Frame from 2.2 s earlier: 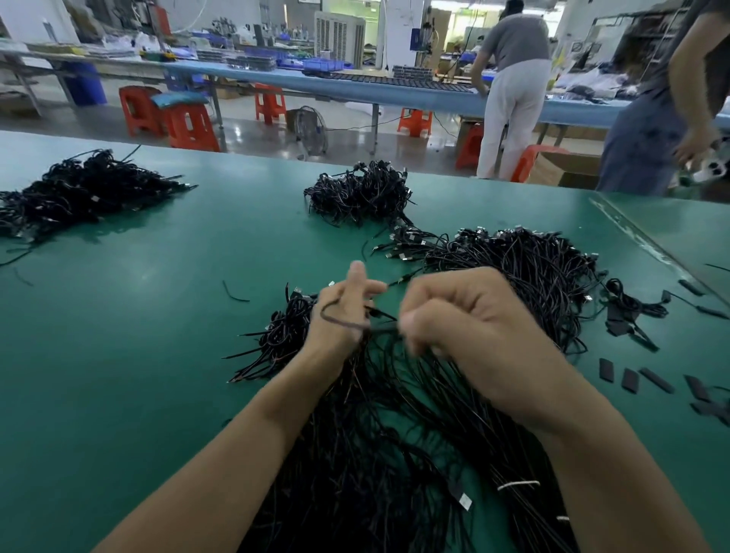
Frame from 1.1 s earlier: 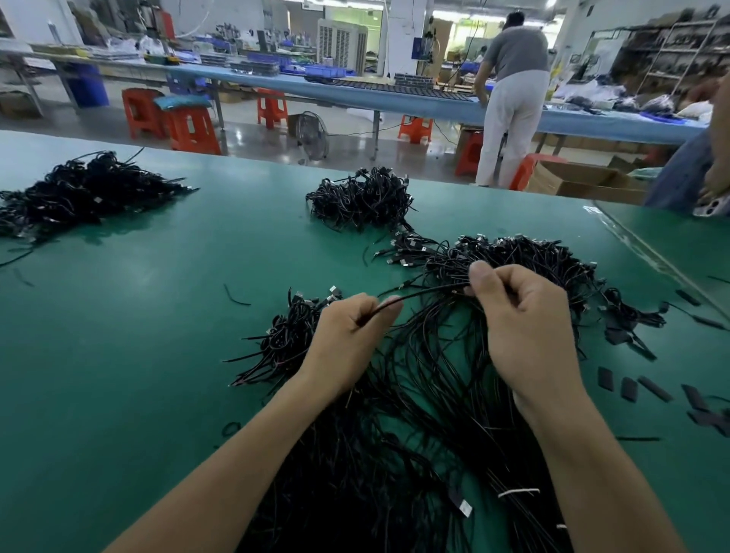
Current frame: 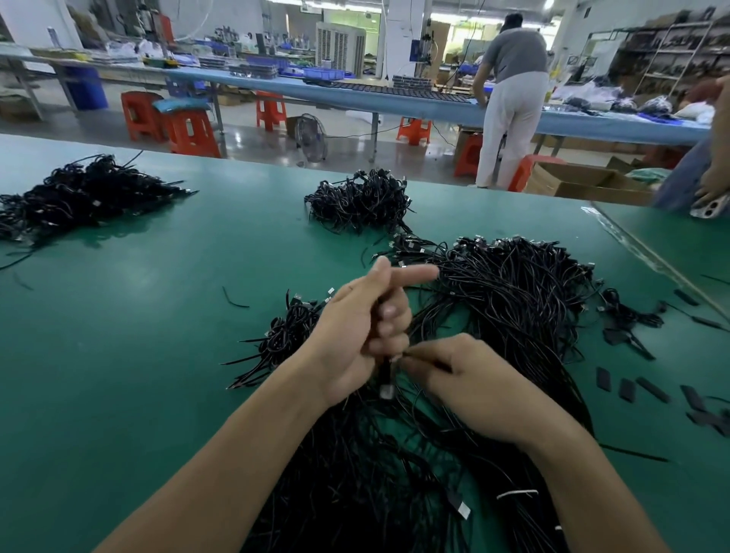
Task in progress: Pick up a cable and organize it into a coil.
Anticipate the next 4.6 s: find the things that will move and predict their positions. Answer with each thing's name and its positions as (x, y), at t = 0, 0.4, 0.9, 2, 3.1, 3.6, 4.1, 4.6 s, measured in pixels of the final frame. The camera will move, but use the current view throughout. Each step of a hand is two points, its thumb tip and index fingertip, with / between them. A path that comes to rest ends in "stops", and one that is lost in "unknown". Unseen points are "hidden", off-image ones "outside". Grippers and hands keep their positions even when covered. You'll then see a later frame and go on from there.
black USB cable: (387, 359) (400, 358) (383, 340) (382, 367) (346, 350) (352, 365) (401, 341) (390, 351)
black twist tie: hidden hidden hidden hidden hidden hidden (398, 297) (389, 316)
left hand: (390, 258)/(438, 276) (425, 323)/(426, 387) (390, 281)/(419, 289) (405, 330)/(398, 393) (345, 303)/(345, 354) (378, 333)/(367, 372) (396, 299)/(373, 353) (385, 301)/(367, 352)
right hand: (397, 363)/(409, 392) (424, 317)/(427, 325) (409, 336)/(412, 372) (400, 349)/(406, 347) (370, 369)/(372, 386) (372, 374)/(376, 387) (401, 304)/(397, 310) (386, 326)/(386, 324)

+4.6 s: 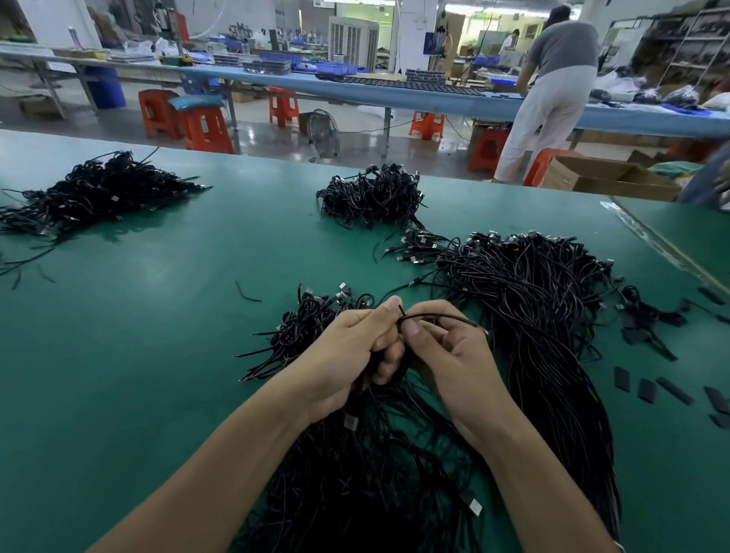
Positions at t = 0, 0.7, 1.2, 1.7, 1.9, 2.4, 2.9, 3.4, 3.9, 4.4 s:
black USB cable: (401, 345) (402, 351) (424, 339) (435, 339) (428, 340) (406, 321) (400, 329) (391, 362) (411, 383) (415, 378)
black twist tie: (401, 310) (408, 307) (418, 305) (432, 303) (410, 300) (397, 302) (383, 301) hidden hidden hidden
left hand: (397, 296)/(379, 346) (391, 294)/(420, 336) (426, 297)/(425, 342) (488, 348)/(430, 310) (483, 336)/(438, 286) (420, 287)/(430, 313) (411, 288)/(397, 343) (416, 327)/(396, 361) (437, 439)/(429, 394) (425, 399)/(423, 376)
right hand: (398, 320)/(398, 319) (408, 315)/(405, 318) (422, 321)/(421, 294) (446, 318)/(440, 310) (421, 325)/(423, 316) (416, 323)/(423, 322) (410, 342)/(402, 334) (416, 362)/(411, 362) (413, 379)/(413, 376) (416, 363)/(411, 366)

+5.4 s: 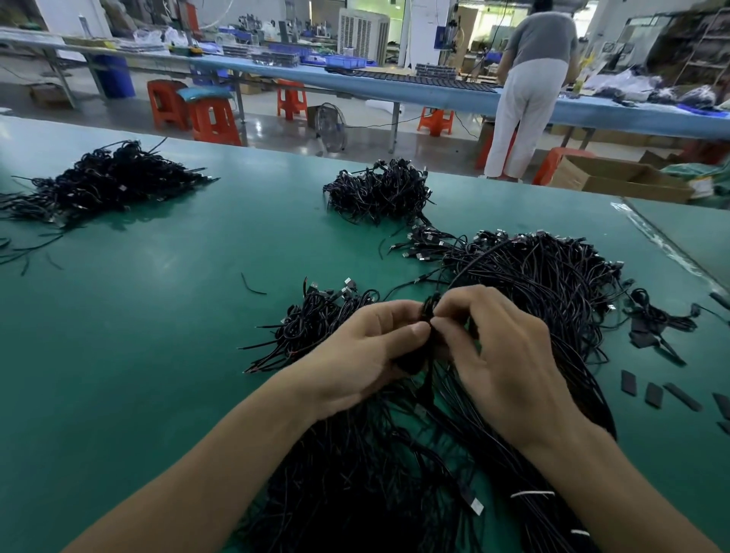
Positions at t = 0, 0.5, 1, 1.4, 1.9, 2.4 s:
black USB cable: (422, 342) (435, 312) (431, 350) (437, 334) (434, 326) (442, 385)
black twist tie: hidden (444, 301) (444, 325) (445, 345) (444, 355) (444, 365)
left hand: (433, 328)/(448, 324) (429, 314)/(444, 293) (414, 341)/(449, 307) (432, 363)/(436, 338) (448, 322)/(465, 303) (453, 419)/(446, 362)
right hand: (438, 324)/(437, 319) (442, 311)/(461, 314) (444, 316)/(476, 328) (446, 318)/(477, 337) (420, 356)/(429, 368) (444, 331)/(480, 353)

